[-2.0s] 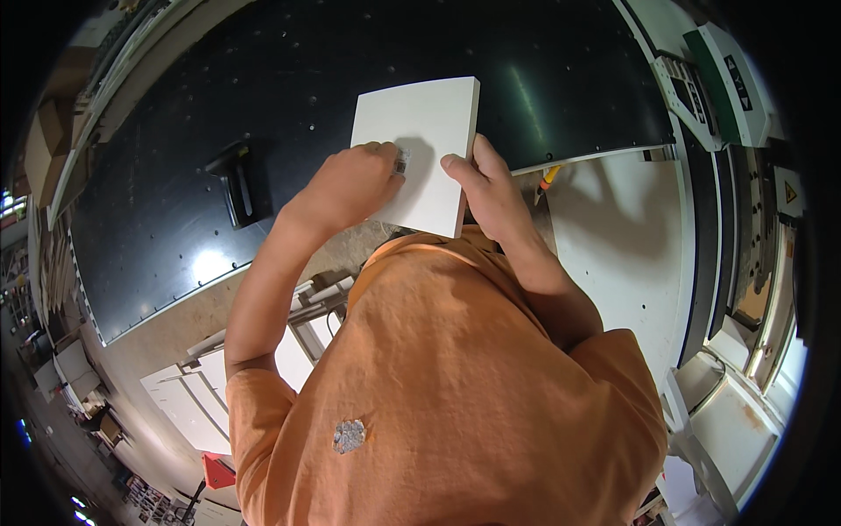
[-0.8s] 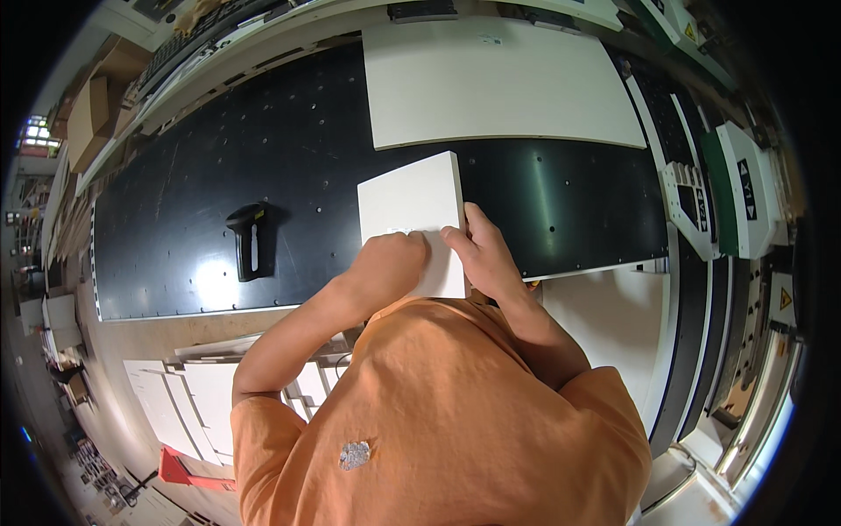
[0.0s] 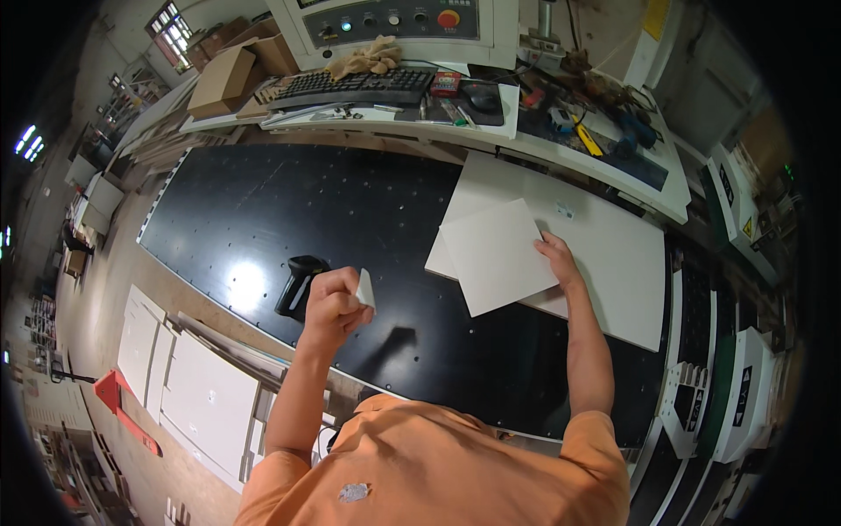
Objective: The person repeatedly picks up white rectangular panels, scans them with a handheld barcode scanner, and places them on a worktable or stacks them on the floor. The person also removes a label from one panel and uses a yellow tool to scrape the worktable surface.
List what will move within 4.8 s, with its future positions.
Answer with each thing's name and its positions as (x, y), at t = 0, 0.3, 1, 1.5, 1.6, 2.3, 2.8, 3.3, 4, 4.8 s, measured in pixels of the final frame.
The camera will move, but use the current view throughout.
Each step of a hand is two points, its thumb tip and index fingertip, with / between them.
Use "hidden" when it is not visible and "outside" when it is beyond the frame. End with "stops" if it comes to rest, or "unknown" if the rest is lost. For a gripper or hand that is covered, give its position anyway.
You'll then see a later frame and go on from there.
small white square panel: (499, 255) (478, 304) (635, 264) (647, 307) (651, 310) (690, 299) stops
small white barcode label: (365, 288) (356, 257) (415, 324) (408, 332) (407, 332) (403, 311) (405, 320) (405, 323) (404, 322) (412, 319)
large white rectangular panel: (572, 243) (572, 243) (518, 384) (521, 408) (523, 410) (579, 359) (591, 354) (592, 360) (593, 357) (568, 363)
left hand: (349, 300)/(353, 303) (352, 261)/(355, 262) (415, 329)/(417, 330) (409, 340)/(410, 342) (409, 338)/(410, 340) (405, 318)/(407, 318) (406, 324)/(404, 328) (407, 327)/(406, 331) (405, 327)/(405, 329) (412, 325)/(414, 324)
right hand: (530, 244)/(522, 238) (505, 297)/(501, 289) (650, 286)/(658, 276) (611, 335)/(632, 323) (609, 327)/(633, 320) (654, 307)/(672, 310) (658, 315)/(674, 312) stops

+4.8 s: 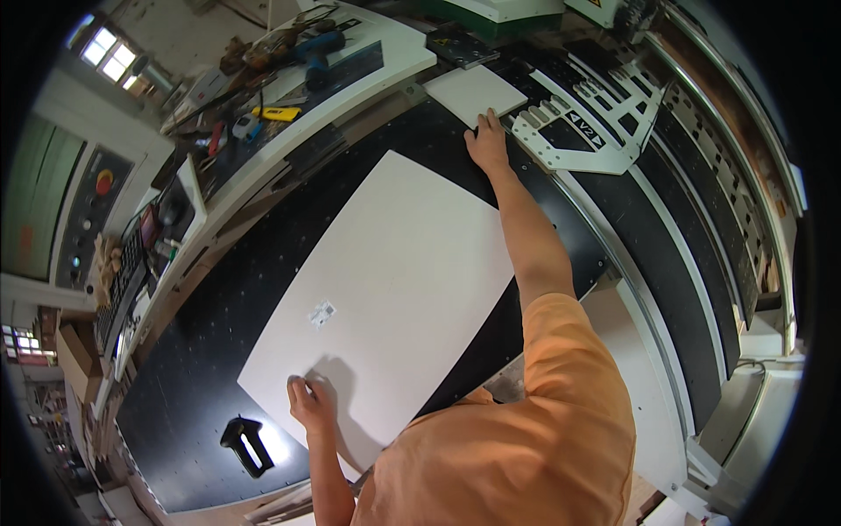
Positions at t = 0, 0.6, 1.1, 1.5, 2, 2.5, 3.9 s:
small white square panel: (476, 95) (533, 110) (533, 110) hidden hidden hidden hidden
small white barcode label: (301, 380) (319, 424) (377, 498) (416, 521) outside outside hidden
large white rectangular panel: (377, 302) (394, 327) (422, 362) (430, 372) (473, 431) outside outside
left hand: (307, 383)/(306, 382) (323, 427)/(326, 429) (384, 497)/(386, 498) (421, 521)/(423, 521) outside outside (617, 479)/(616, 474)
right hand: (467, 130)/(481, 113) (502, 253)/(525, 220) (562, 357)/(581, 334) (575, 361)/(562, 359) (576, 436)/(562, 430) (597, 513)/(588, 512) outside

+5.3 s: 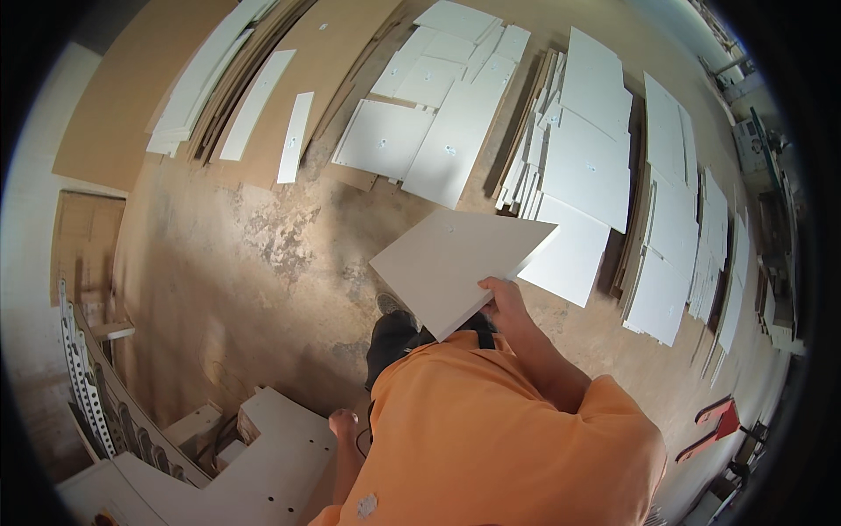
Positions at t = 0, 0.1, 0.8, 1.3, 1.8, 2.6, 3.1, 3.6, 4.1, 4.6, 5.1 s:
large white rectangular panel: (455, 263) (447, 259) (417, 167) (399, 145) (391, 130) (403, 146) (412, 133) (417, 105) (429, 107) (405, 83) (408, 79)
long narrow white panel: (399, 68) (399, 68) (399, 68) (399, 68) (399, 68) (399, 68) (393, 72) (379, 33) (328, 29) (329, 23) (343, 9)
left hand: (348, 410)/(348, 415) (309, 379)/(309, 382) (270, 197)/(271, 203) (298, 134)/(296, 139) (308, 120)/(305, 125) (358, 98)/(358, 102) (357, 91)/(356, 95) (336, 25)/(333, 29) outside (247, 38)/(243, 39) (245, 49)/(242, 50)
right hand: (484, 279)/(480, 278) (475, 271)/(471, 271) (416, 158)/(415, 164) (386, 143)/(389, 147) (366, 135)/(375, 143) (354, 220)/(367, 222) (380, 197)/(381, 209) (403, 128)/(413, 136) (422, 120)/(424, 120) (373, 84)/(374, 88) (381, 85)/(382, 89)

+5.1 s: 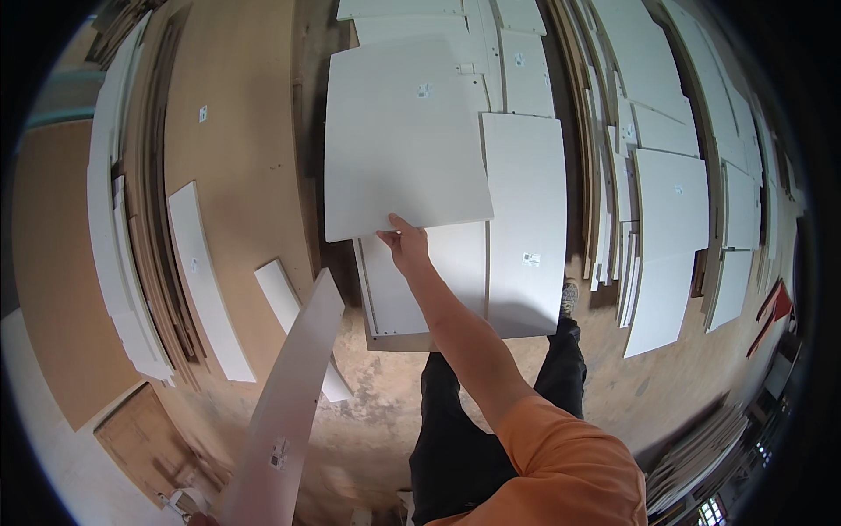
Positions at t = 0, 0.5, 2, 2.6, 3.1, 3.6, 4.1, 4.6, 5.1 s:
small white barcode label: hidden hidden hidden hidden hidden (531, 297) (561, 347) (582, 409) (699, 469)
large white rectangular panel: (403, 138) (393, 103) stops
long narrow white panel: (282, 421) (433, 449) (524, 134) (531, 144) (535, 113) (598, 43) (529, 31) stops
short white drilled panel: (519, 14) (519, 14) (517, 5) (473, 58) (468, 62) (468, 62) (468, 62) (468, 62) hidden
left hand: (213, 522)/(206, 515) outside (549, 186)/(522, 243) (533, 329)/(524, 358) (563, 345)/(532, 378) (549, 307)/(548, 316) (576, 360)/(579, 363) (582, 428)/(582, 432) (687, 486)/(687, 482)
right hand: (392, 214)/(392, 212) (387, 302)/(391, 295) (528, 39)/(532, 50) (493, 111)/(501, 118) (533, 213)/(525, 245) (597, 153)/(580, 150) (541, 99)/(541, 104) (580, 294)/(579, 286) (631, 423)/(632, 409)

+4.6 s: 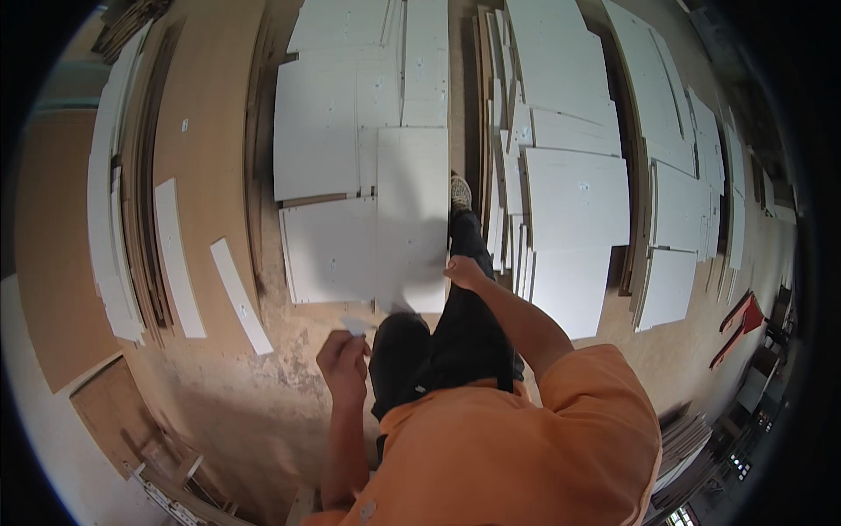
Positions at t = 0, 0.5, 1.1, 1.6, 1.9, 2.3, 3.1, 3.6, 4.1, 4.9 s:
small white barcode label: (356, 325) (548, 474) (601, 511) (625, 517) (628, 520) (632, 520) outside outside outside outside
left hand: (358, 341)/(359, 344) (499, 444)/(501, 440) (595, 494)/(595, 493) (620, 504)/(620, 503) (626, 509)/(626, 508) (631, 512)/(631, 511) outside outside outside outside
right hand: (445, 271)/(449, 266) (490, 390)/(495, 378) (549, 498)/(545, 495) (516, 478)/(514, 476) (545, 482)/(542, 479) (572, 488)/(569, 487) (558, 521)/(557, 518) (542, 516)/(541, 513) outside outside

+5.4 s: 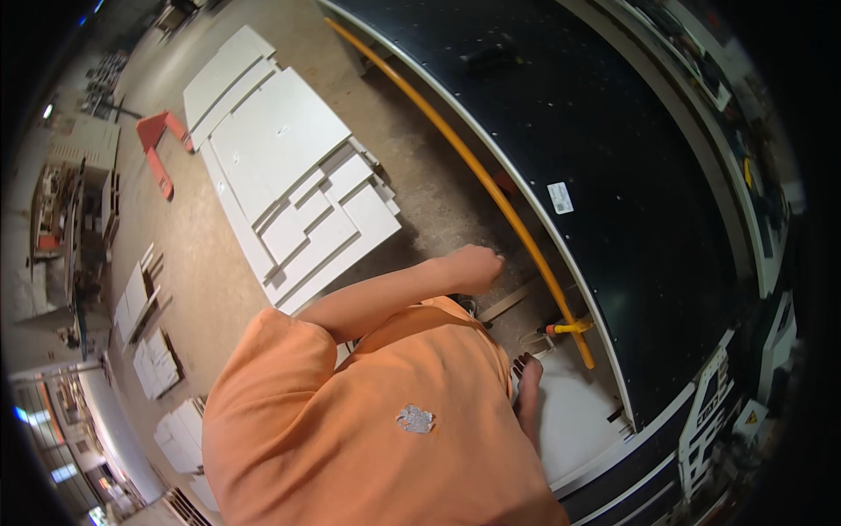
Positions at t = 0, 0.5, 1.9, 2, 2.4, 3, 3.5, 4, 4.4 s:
yellow air blow gun: (568, 327) (570, 326) (291, 228) (278, 224) (264, 225) (266, 201) (284, 233) (367, 283) (414, 313)
left hand: (497, 279)/(488, 270) (487, 309)/(480, 298) (318, 179)/(321, 195) (315, 183)/(317, 201) (324, 178)/(312, 199) (348, 181)/(337, 201) (328, 173)/(316, 194) (382, 221)/(370, 238) (407, 257)/(390, 273)
right hand: (528, 353)/(525, 353) (556, 315)/(558, 313) (380, 274)/(394, 262) (367, 268)/(382, 255) (352, 274)/(368, 264) (357, 255)/(377, 250) (374, 291)/(390, 285) (438, 333)/(454, 328) (458, 358)/(466, 350)

